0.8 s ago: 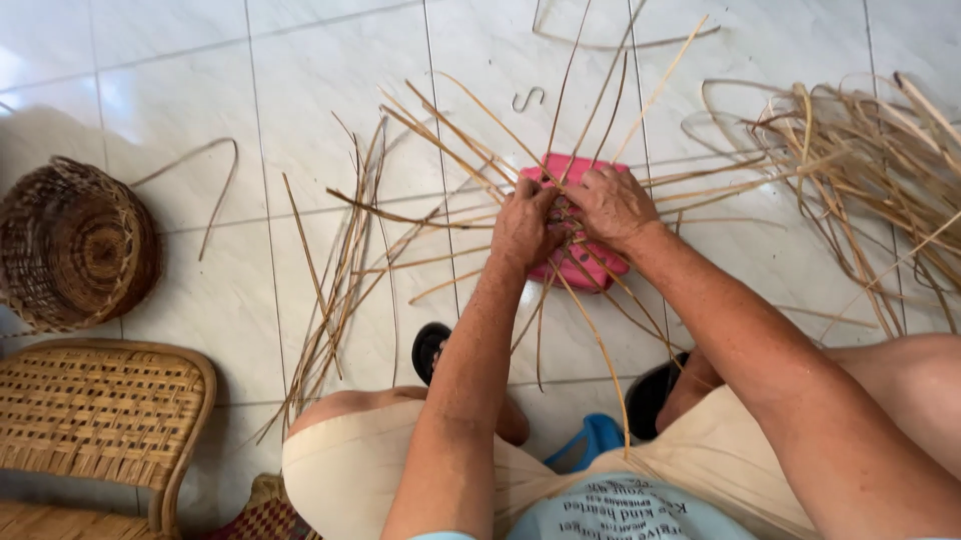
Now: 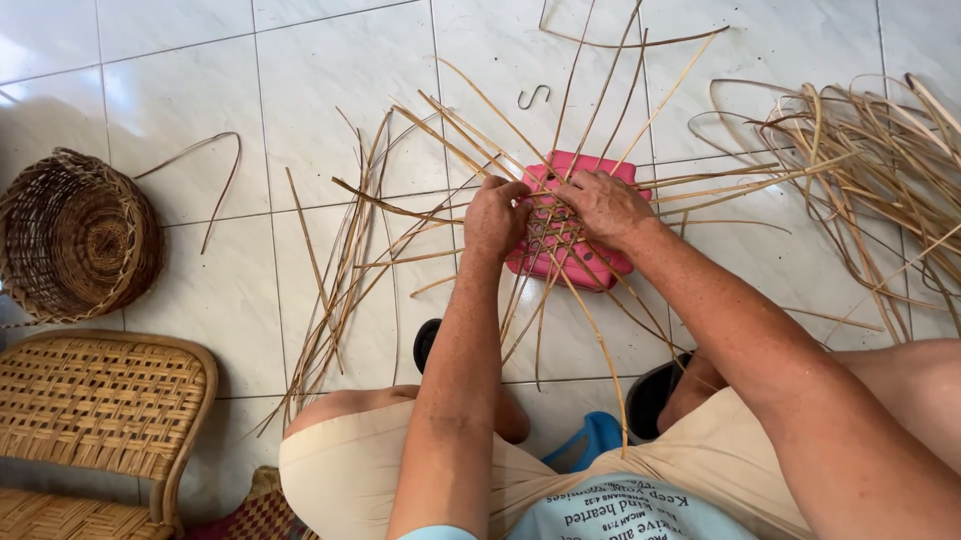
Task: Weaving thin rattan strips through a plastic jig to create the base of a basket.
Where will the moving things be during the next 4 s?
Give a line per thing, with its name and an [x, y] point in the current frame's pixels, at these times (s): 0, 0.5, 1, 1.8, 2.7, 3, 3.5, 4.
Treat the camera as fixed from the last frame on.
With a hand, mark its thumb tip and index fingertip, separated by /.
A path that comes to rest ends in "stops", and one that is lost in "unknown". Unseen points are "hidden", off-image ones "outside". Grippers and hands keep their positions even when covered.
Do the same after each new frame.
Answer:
thin rattan weaving strip: [428, 219] [428, 218] [416, 234] [451, 208] [440, 217] [435, 224] stops
left hand: [529, 206]/[529, 194] [530, 205]/[531, 194] [513, 211]/[498, 201] [544, 167]/[533, 137] [526, 169]/[522, 165] [525, 209]/[513, 197] [538, 201]/[542, 195] [536, 186]/[536, 187]

